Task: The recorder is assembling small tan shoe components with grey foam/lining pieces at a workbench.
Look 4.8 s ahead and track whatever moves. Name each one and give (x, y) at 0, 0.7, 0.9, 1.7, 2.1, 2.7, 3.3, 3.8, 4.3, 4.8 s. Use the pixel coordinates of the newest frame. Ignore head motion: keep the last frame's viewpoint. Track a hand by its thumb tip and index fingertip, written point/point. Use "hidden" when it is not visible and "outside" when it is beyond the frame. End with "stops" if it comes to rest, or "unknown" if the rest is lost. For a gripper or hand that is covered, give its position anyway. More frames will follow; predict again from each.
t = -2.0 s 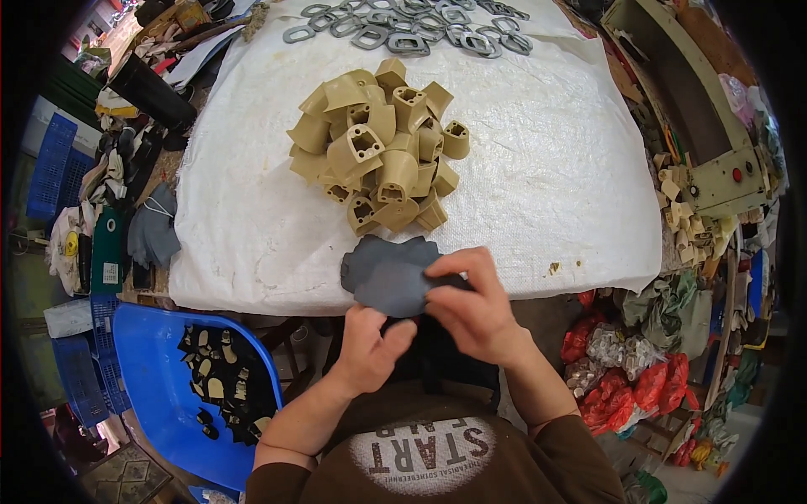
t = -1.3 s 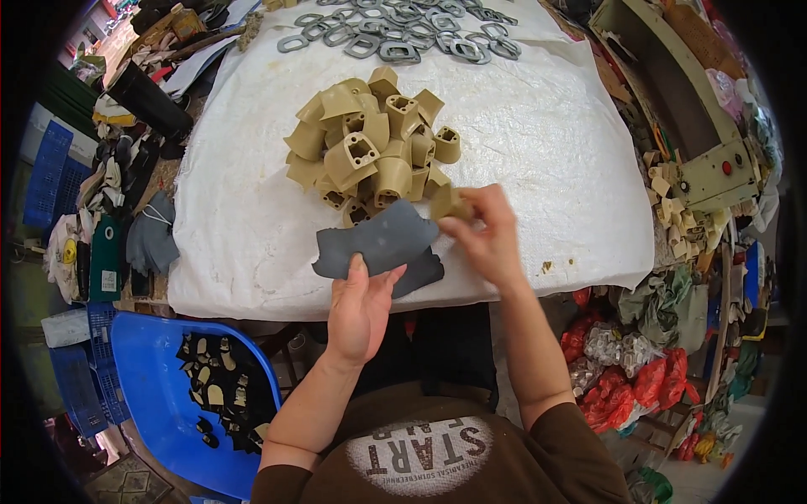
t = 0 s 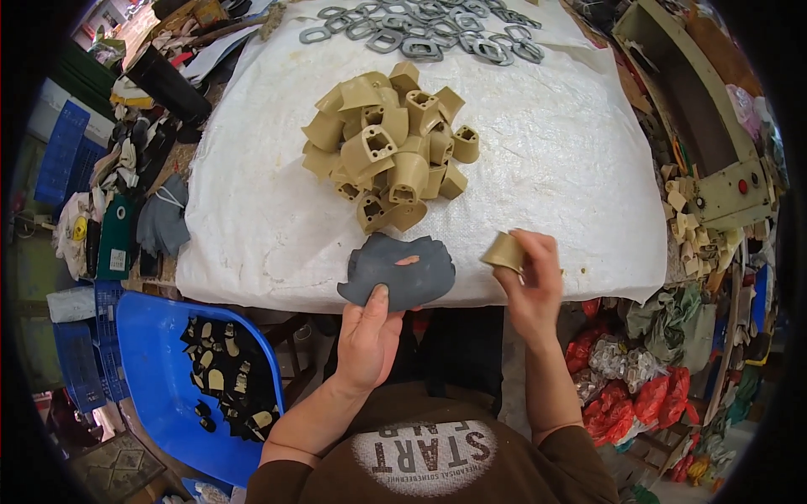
grey lining piece: (396, 285) (394, 303) (396, 304) (410, 308) (415, 303) (413, 335) (410, 336) (426, 358) (434, 311) (439, 325)
tan plastic shoe heel: (506, 253) (436, 336) (437, 333) (436, 314) (429, 314) (435, 337) (434, 333) (442, 345) (410, 325) (424, 333)
left hand: (379, 288)/(400, 257) (390, 313)/(418, 276) (392, 318)/(417, 278) (402, 317)/(416, 284) (406, 319)/(419, 283) (408, 325)/(443, 318) (403, 353)/(402, 323) (435, 381)/(418, 351) (408, 337)/(415, 300) (430, 345)/(422, 318)
right hand: (488, 277)/(508, 235) (425, 356)/(453, 313) (425, 353)/(452, 312) (439, 336)/(443, 301) (440, 332)/(437, 304) (427, 358)/(438, 321) (422, 355)/(435, 316) (434, 364)/(437, 330) (458, 354)/(470, 303) (448, 333)/(445, 328)

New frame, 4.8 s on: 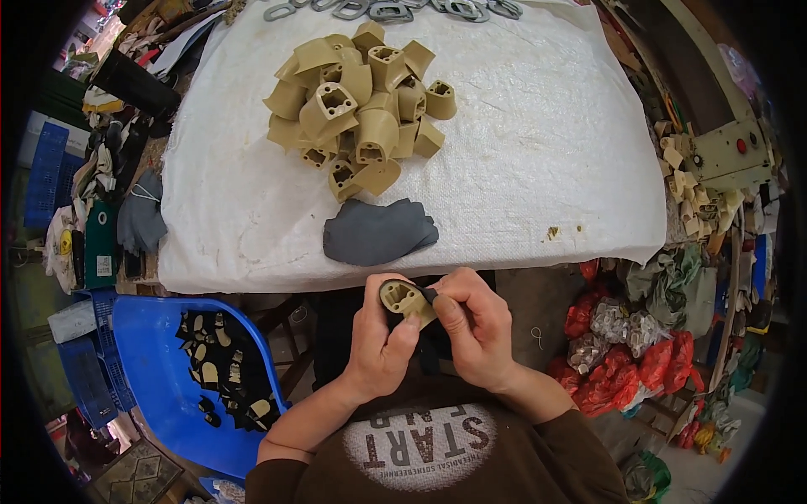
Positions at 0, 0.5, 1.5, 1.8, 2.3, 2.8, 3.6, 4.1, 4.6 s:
grey lining piece: (426, 294) (424, 299) (414, 279) (426, 284) (416, 305) (397, 302) (408, 302) (389, 279) (399, 278)
tan plastic shoe heel: (409, 302) (406, 298) (402, 297) (417, 301) (439, 301) (414, 307) (423, 306) (404, 281) (413, 288)
left hand: (417, 316)/(408, 287) (403, 307)/(403, 263) (385, 272)/(425, 255) (403, 282)/(444, 291) (409, 317)/(437, 271) (409, 306)/(417, 279) (423, 330)/(414, 268) (406, 300)/(401, 252) (411, 298)/(409, 247)
right hand: (436, 302)/(433, 296) (449, 336)/(436, 290) (423, 316)/(416, 297) (428, 312)/(424, 301) (435, 339)/(414, 280) (425, 322)/(392, 285) (420, 303)/(393, 292) (437, 290)/(429, 247) (426, 297)/(414, 245)

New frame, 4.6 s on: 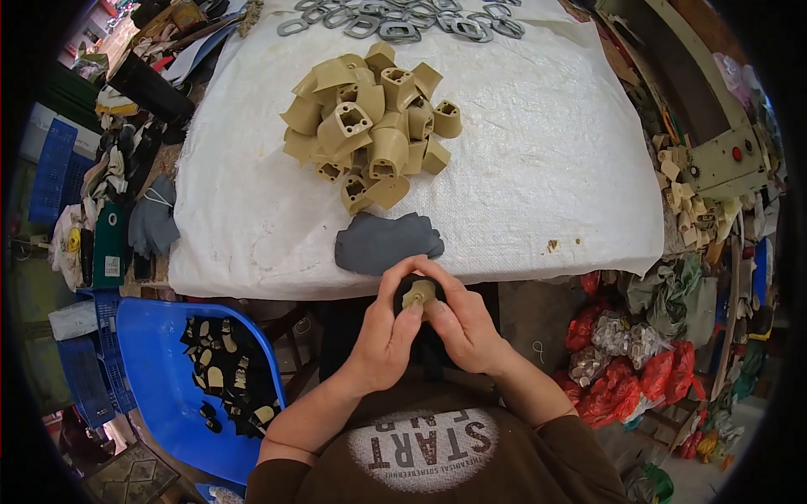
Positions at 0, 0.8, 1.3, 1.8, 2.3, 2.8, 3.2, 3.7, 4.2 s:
grey lining piece: (406, 287) (409, 304) (422, 294) (406, 324) (386, 331) (208, 378) hidden hidden hidden
tan plastic shoe heel: (419, 296) (420, 319) (406, 302) (421, 320) (403, 325) (211, 379) hidden hidden hidden
grey lining piece: (387, 241) (387, 241) (387, 241) (387, 241) (387, 241) (387, 241) (378, 238) (388, 262) (380, 251)
left hand: (417, 306)/(415, 258) (411, 311)/(423, 289) (374, 276)/(414, 274) (402, 309)/(400, 289) (425, 347)/(396, 301) (215, 374)/(191, 361) (344, 316)/(347, 300) (410, 281)/(399, 246) (374, 259)/(391, 246)
right hand: (431, 305)/(420, 256) (420, 306)/(395, 282) (420, 307)/(405, 270) (428, 292)/(427, 302) (408, 302)/(414, 305) (407, 266)/(401, 243) (401, 248)/(401, 244) (422, 268)/(416, 261) (432, 175)/(441, 138)

